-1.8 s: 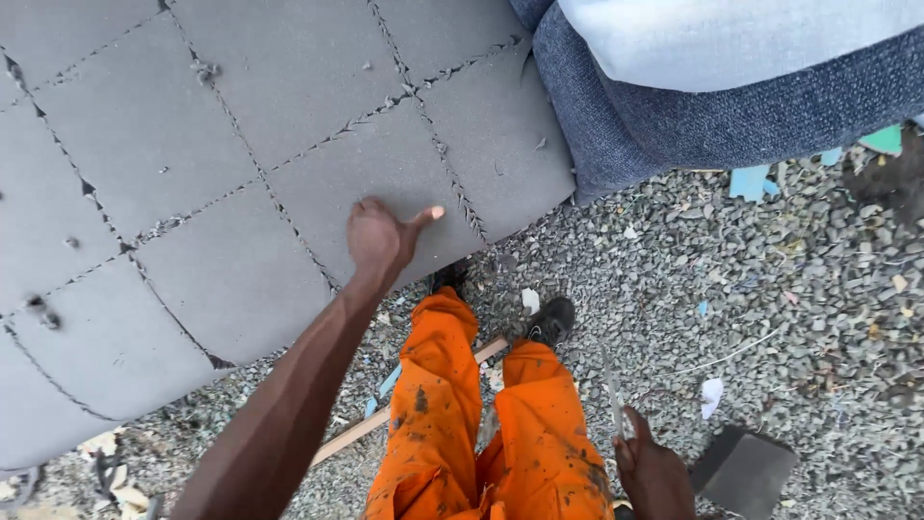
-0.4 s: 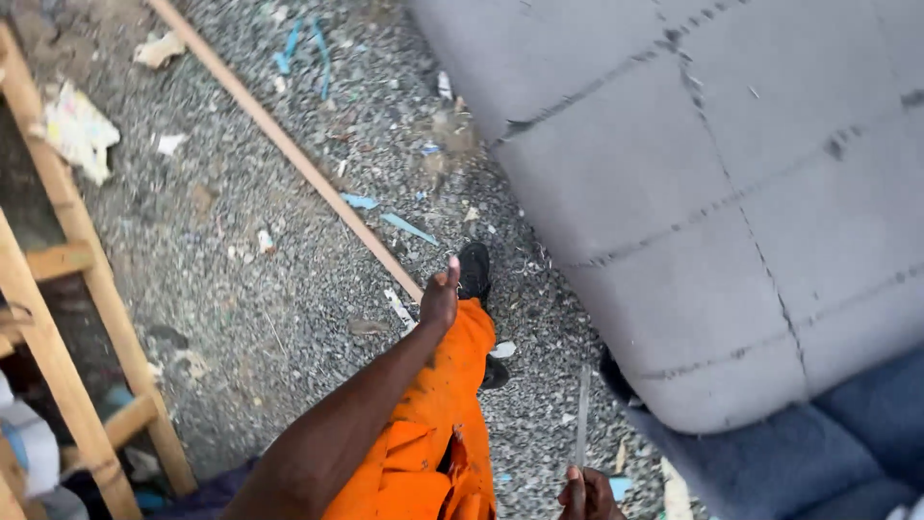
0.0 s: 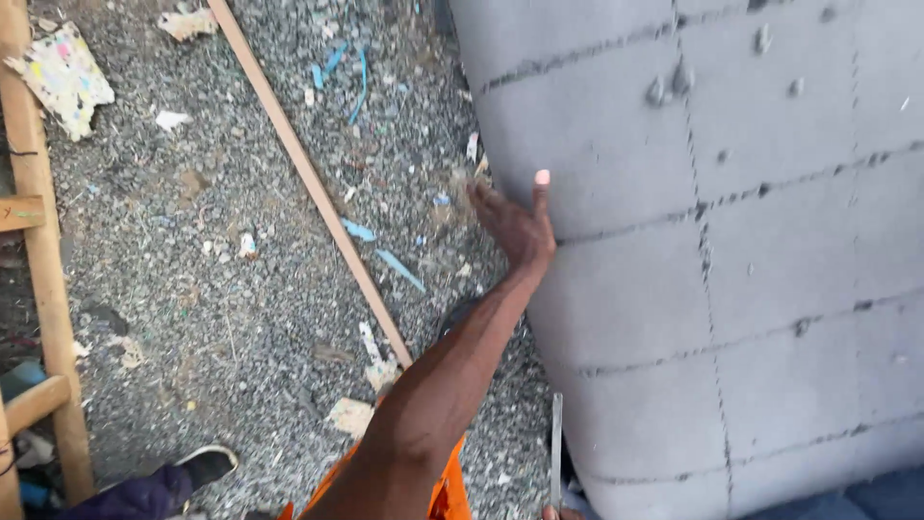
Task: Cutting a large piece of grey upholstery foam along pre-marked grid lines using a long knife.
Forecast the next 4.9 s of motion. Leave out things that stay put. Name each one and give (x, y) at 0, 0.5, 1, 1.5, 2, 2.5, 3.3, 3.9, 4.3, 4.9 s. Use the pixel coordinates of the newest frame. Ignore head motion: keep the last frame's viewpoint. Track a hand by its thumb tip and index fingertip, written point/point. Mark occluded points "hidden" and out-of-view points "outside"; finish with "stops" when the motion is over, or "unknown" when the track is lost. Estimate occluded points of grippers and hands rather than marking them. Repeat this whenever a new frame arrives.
long thin metal knife: (549, 431) (568, 273) (591, 82) outside outside outside outside outside outside outside
left hand: (545, 177)/(479, 179) (595, 93)/(563, 4) (583, 103)/(567, 26) outside outside outside outside outside outside outside

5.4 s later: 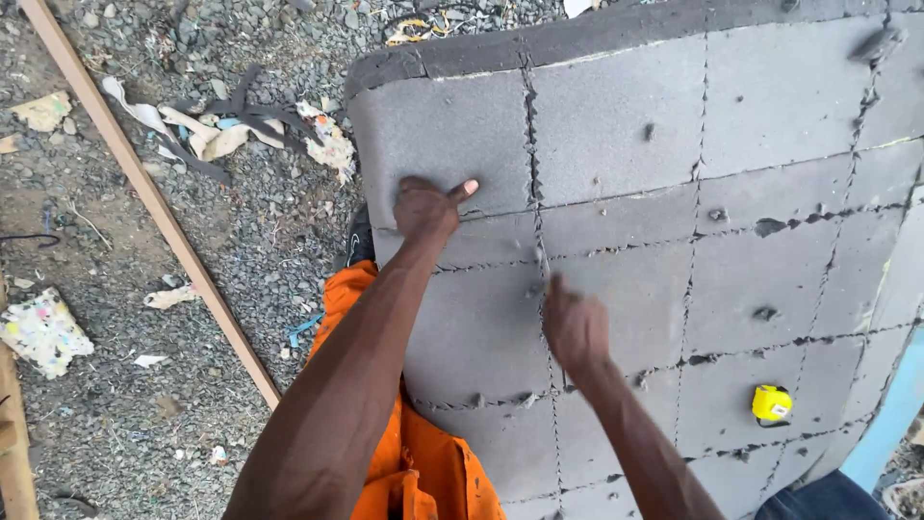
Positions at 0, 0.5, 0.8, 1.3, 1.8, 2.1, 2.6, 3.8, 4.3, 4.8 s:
long thin metal knife: (546, 269) (551, 324) (552, 333) (565, 376) (561, 362) (566, 403) outside (555, 438) (557, 471) (560, 503)
left hand: (477, 184)/(415, 194) (476, 184)/(416, 190) (483, 169)/(421, 173) (460, 466)/(438, 465) (483, 440)/(455, 413) (483, 423)/(447, 397) (469, 424)/(451, 407) (457, 423)/(451, 408) (464, 412)/(443, 396) (455, 412)/(436, 397)
right hand: (551, 298)/(553, 288) (559, 356)/(561, 353) (559, 366)/(559, 352) (564, 397)/(572, 398) (563, 377)/(572, 379) (572, 424)/(577, 420) outside (558, 452)/(562, 444) (560, 489)/(566, 482) outside/(568, 507)

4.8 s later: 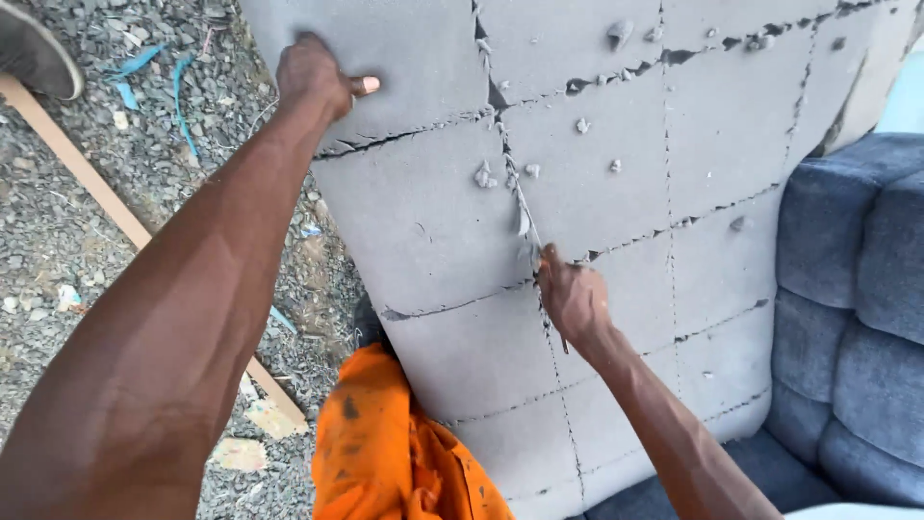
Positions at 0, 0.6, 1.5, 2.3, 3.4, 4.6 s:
long thin metal knife: (534, 234) (531, 226) (541, 288) (563, 374) (575, 440) outside
left hand: (356, 97)/(321, 72) (433, 248)/(406, 255) (468, 280)/(429, 261) (435, 266)/(424, 253) (454, 269)/(424, 260) unknown
right hand: (542, 266)/(548, 242) (532, 252)/(538, 240) (545, 304)/(552, 300) (567, 399)/(575, 388) (581, 466)/(584, 458) outside

